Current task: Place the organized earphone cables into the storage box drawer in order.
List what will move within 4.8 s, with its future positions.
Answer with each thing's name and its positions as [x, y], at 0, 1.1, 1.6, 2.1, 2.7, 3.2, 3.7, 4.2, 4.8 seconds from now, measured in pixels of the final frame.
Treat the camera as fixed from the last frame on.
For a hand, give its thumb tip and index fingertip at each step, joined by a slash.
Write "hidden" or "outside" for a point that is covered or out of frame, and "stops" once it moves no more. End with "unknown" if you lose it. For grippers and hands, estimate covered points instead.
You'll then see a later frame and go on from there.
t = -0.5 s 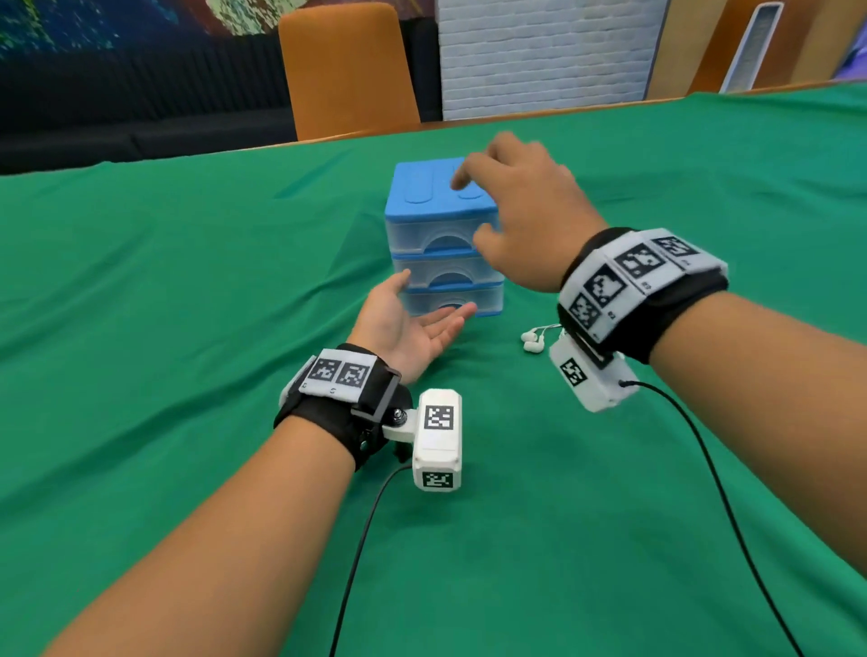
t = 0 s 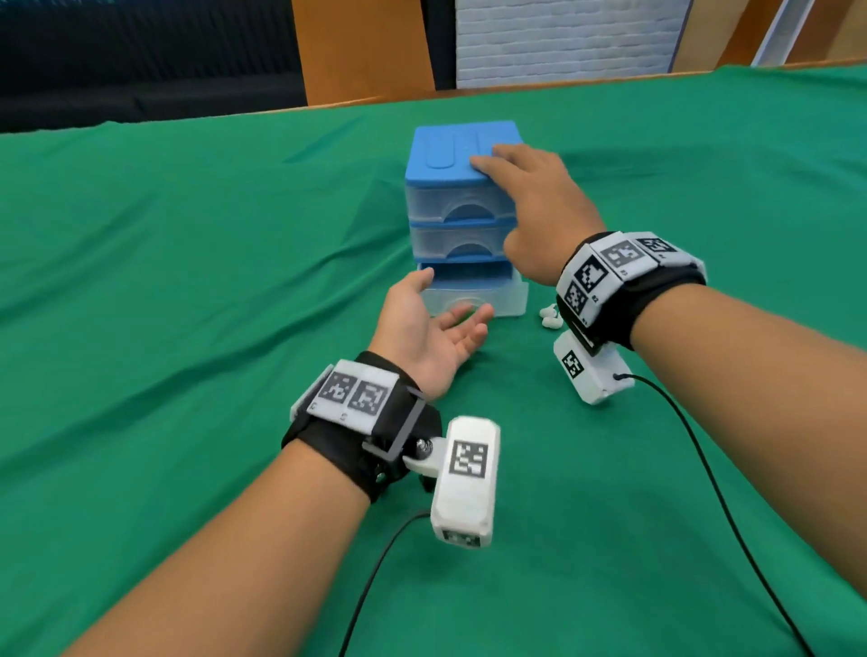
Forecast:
clear plastic drawer: [475, 294] [469, 317] [469, 317] [469, 317] [469, 317] [469, 317] [469, 317] [470, 317] [467, 280]
coiled white earphones: [551, 317] [551, 317] [551, 317] [596, 316] [565, 261] [456, 287] [465, 308] [465, 308] hidden
left hand: [435, 271]/[462, 296] [405, 214]/[389, 194] [451, 193]/[450, 166] [438, 198]/[453, 164] [439, 198]/[455, 171] [436, 184]/[454, 169] [436, 186]/[452, 166] stops
right hand: [519, 226]/[480, 161] [520, 223]/[480, 157] [571, 191]/[545, 143] [600, 304]/[590, 301] [568, 228]/[579, 228] [470, 251]/[477, 255] [476, 281]/[469, 269] [483, 344]/[478, 189] [489, 282]/[478, 165]

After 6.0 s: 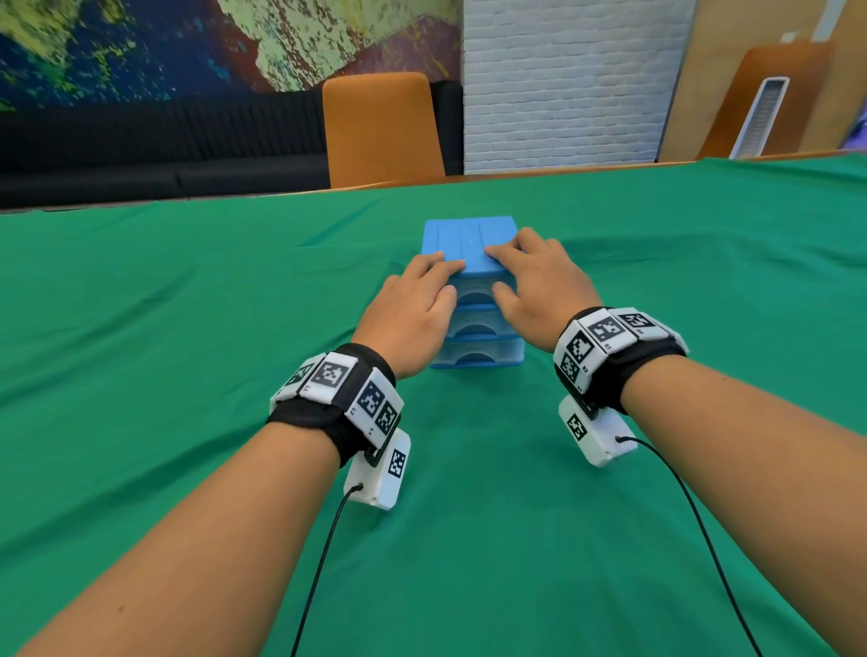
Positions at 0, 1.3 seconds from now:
left hand: [448, 286]/[462, 264] [440, 268]/[459, 266]

